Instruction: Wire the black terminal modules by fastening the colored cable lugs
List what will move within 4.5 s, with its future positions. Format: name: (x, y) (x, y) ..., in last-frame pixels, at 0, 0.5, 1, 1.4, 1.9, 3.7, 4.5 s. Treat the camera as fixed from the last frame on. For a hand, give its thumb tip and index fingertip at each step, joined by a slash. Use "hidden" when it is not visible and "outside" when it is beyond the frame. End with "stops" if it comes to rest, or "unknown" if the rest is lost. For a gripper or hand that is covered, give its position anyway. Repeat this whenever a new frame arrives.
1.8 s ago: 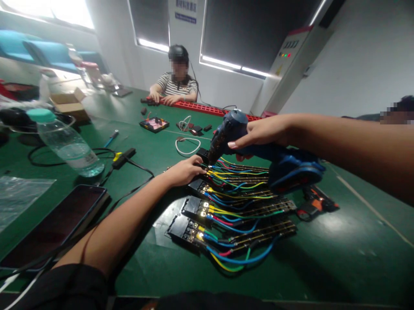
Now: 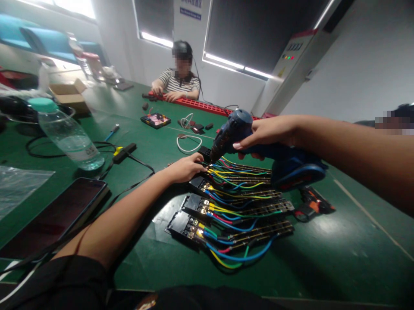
blue cordless drill: (267, 152) (271, 153) (275, 153) (275, 153) (274, 155) (273, 158) hidden
right hand: (231, 149)/(237, 152) (236, 150)/(236, 151) (239, 149)/(240, 152) (238, 149)/(240, 152) (237, 151)/(242, 156) (236, 158)/(239, 158) unknown

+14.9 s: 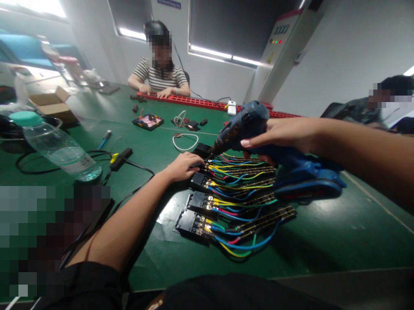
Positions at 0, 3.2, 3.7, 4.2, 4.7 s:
blue cordless drill: (279, 155) hidden hidden (357, 221) (357, 221)
left hand: (199, 169)/(205, 166) (197, 166)/(205, 166) (182, 157)/(186, 151) (162, 161)/(168, 156) (172, 162)/(170, 163)

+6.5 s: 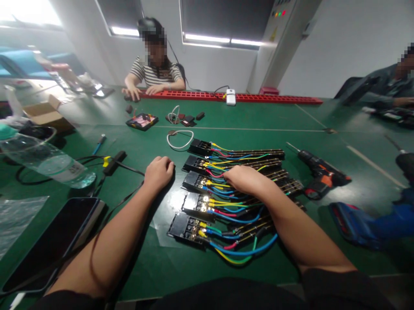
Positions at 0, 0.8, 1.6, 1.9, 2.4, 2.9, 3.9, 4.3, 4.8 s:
left hand: (172, 163)/(171, 166) (175, 165)/(173, 165) (173, 165)/(170, 167) (174, 165)/(171, 166) (182, 161)/(184, 164) (190, 161)/(191, 165) (190, 164)/(191, 168) (191, 166)/(190, 167) (189, 163)/(192, 161)
right hand: (229, 178)/(226, 181) (229, 179)/(232, 181) (228, 180)/(231, 181) (227, 180)/(227, 183) (221, 181)/(222, 184) (217, 181)/(223, 185) (217, 176)/(221, 179) stops

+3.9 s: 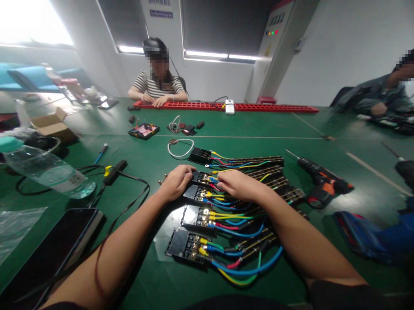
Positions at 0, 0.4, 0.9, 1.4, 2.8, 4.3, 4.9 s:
left hand: (190, 173)/(191, 177) (191, 175)/(190, 176) (189, 172)/(192, 170) (189, 172)/(192, 170) (201, 179)/(200, 178) (196, 180)/(200, 181) (195, 181)/(203, 182)

